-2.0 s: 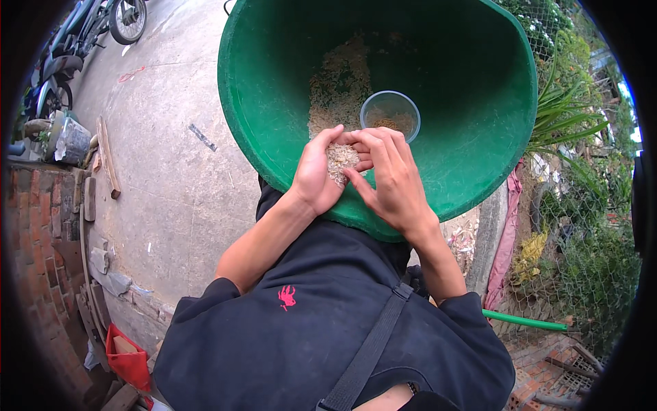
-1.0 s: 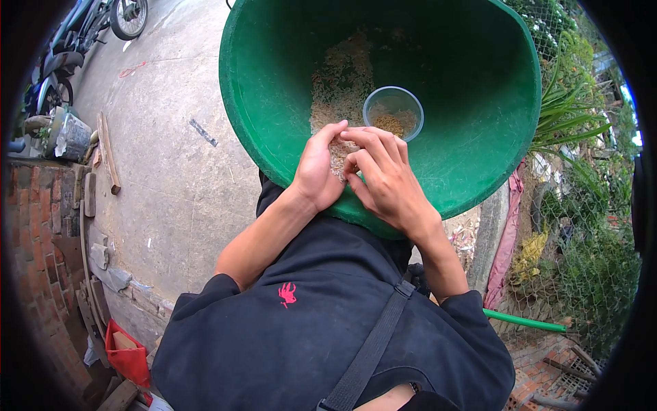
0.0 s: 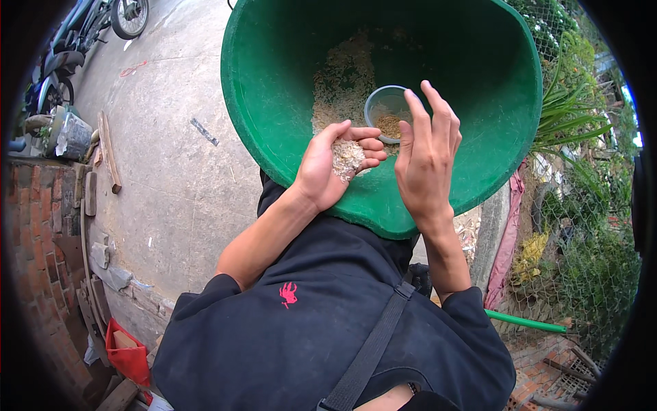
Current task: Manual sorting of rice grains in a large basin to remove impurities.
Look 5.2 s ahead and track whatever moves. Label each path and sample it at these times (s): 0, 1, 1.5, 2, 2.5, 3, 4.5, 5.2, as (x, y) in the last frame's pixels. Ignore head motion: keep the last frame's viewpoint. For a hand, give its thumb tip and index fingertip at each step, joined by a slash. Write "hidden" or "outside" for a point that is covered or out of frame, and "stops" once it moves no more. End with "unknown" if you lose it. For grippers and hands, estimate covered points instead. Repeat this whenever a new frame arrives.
left hand: (345, 122)/(375, 132) (344, 122)/(371, 129) (336, 125)/(360, 124) (338, 127)/(358, 128) (351, 123)/(374, 136) (341, 127)/(359, 129) stops
right hand: (407, 121)/(409, 102) (372, 148)/(377, 136) (356, 173)/(345, 163) (356, 173)/(351, 164) (395, 131)/(396, 116) (352, 179)/(350, 168) stops

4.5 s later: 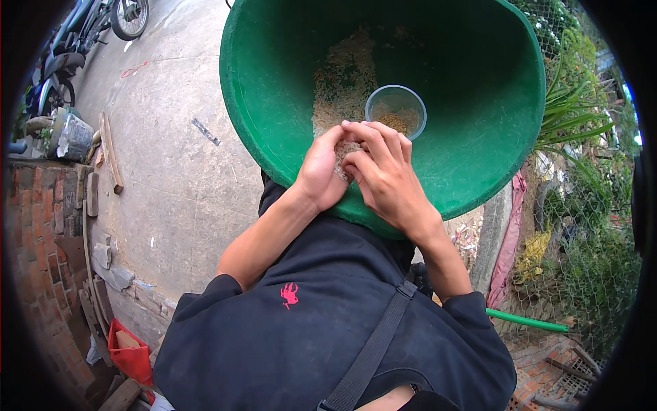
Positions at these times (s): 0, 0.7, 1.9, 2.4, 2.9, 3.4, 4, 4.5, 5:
handful of rice grains: (345, 155) (348, 153) (346, 159) (346, 161) (351, 160) (353, 162) (353, 169) (355, 170) (359, 169)
left hand: (341, 126)/(360, 129) (342, 127)/(363, 127) (346, 124)/(380, 131) (348, 125)/(369, 129) (350, 125)/(376, 136) (354, 125)/(383, 139) (351, 124)/(379, 130) (357, 123)/(383, 135) (359, 126)/(384, 144)
right hand: (357, 172)/(353, 164) (354, 175)/(350, 164) (363, 161)/(363, 150) (362, 163)/(363, 153) (368, 155)/(374, 151) (405, 130)/(407, 118) (360, 156)/(361, 142) (363, 155)/(365, 147) (375, 151)/(378, 145)

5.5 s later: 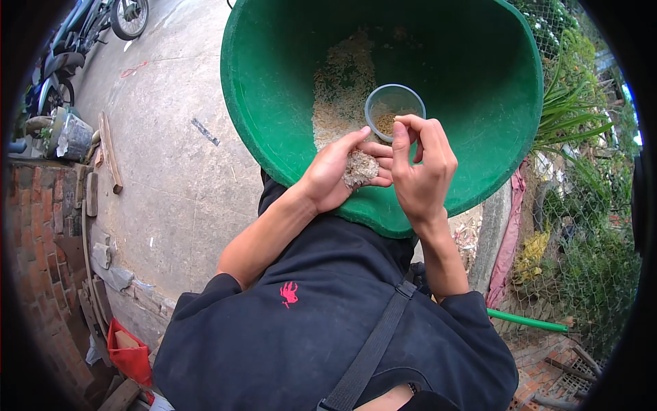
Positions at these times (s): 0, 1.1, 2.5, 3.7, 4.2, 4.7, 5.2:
handful of rice grains: (359, 169) (350, 167) (352, 165) (356, 164) (354, 163) (348, 162) (348, 163)
left hand: (362, 126)/(393, 149) (344, 118)/(382, 132) (344, 120)/(378, 136) (351, 120)/(388, 141) (348, 121)/(386, 138) (343, 122)/(377, 133) (346, 121)/(380, 135)
right hand: (397, 129)/(406, 116) (357, 156)/(360, 149) (364, 159)/(361, 148) (387, 143)/(381, 136) (387, 140)/(383, 123) (365, 158)/(362, 143) (366, 158)/(367, 151)

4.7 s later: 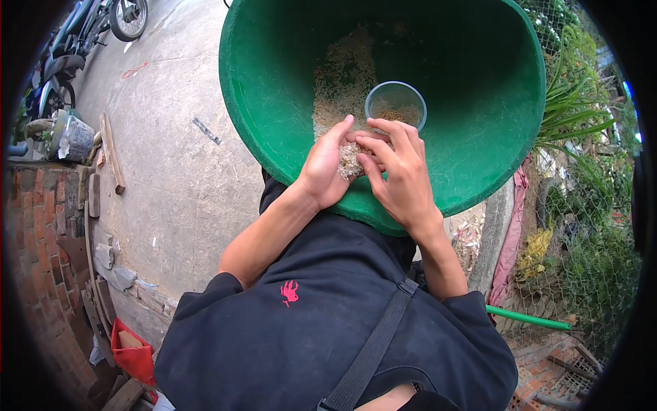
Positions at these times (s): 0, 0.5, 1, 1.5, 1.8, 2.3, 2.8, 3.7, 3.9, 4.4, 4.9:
left hand: (344, 120)/(378, 131) (347, 119)/(381, 133) (353, 119)/(389, 142) (355, 119)/(390, 142) (352, 118)/(386, 139) (350, 122)/(369, 134) (352, 123)/(370, 136) (357, 122)/(388, 142) (351, 121)/(376, 133) (353, 121)/(379, 135) (355, 121)/(390, 139)
right hand: (366, 156)/(363, 141) (367, 156)/(368, 149) (403, 130)/(401, 130) (438, 133)/(444, 132) (382, 146)/(383, 139) (361, 162)/(357, 146) (365, 159)/(360, 150) (410, 123)/(413, 120) (373, 149)/(371, 142) (371, 150)/(374, 144) (405, 128)/(410, 109)

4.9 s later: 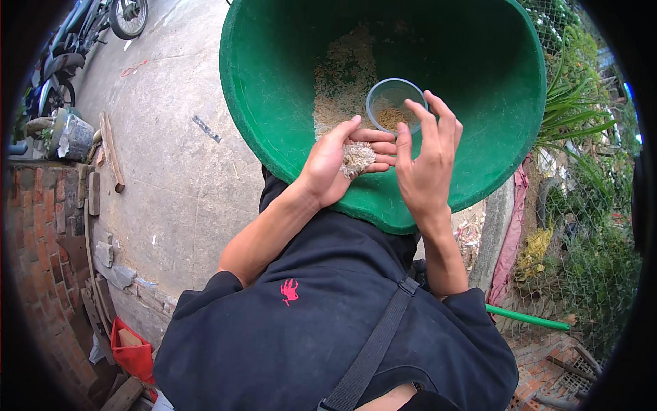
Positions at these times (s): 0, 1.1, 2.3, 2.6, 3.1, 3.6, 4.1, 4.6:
left hand: (356, 119)/(392, 137) (350, 119)/(384, 136) (351, 119)/(384, 137) (354, 118)/(385, 135) (354, 119)/(387, 135) (354, 118)/(371, 131) (355, 120)/(372, 133) (358, 119)/(390, 137)
right hand: (407, 126)/(412, 107) (378, 152)/(377, 140) (361, 170)/(353, 159) (378, 151)/(370, 141) (371, 155)/(373, 134) (368, 160)/(365, 137) (359, 163)/(359, 149) (372, 159)/(369, 144)

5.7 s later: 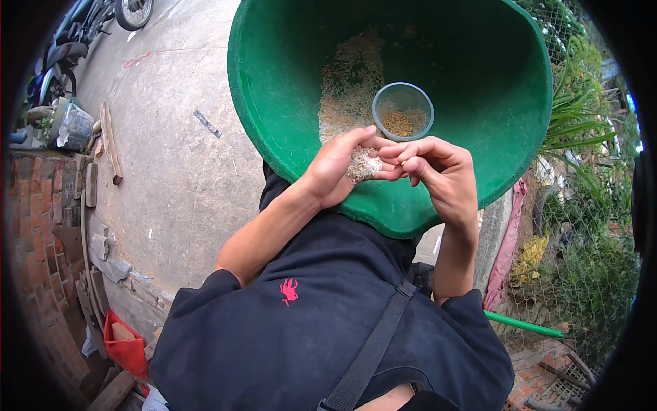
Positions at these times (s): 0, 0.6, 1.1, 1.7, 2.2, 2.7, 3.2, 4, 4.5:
handful of rice grains: (362, 164) (363, 164) (362, 164) (361, 163) (352, 163) (353, 163) (352, 162) (352, 155) (351, 156)
left hand: (369, 125)/(398, 145) (367, 125)/(399, 147) (368, 126)/(398, 148) (361, 122)/(390, 141) (363, 123)/(377, 139) (360, 123)/(380, 138) (363, 123)/(383, 137) (360, 123)/(374, 138) (360, 124)/(375, 136)
right hand: (408, 153)/(401, 153) (416, 151)/(407, 151) (422, 125)/(418, 125) (387, 156)/(385, 148) (368, 173)/(366, 161) (369, 170)/(370, 159) (364, 179)/(365, 166) (365, 177)/(357, 168) (358, 175)/(358, 161)

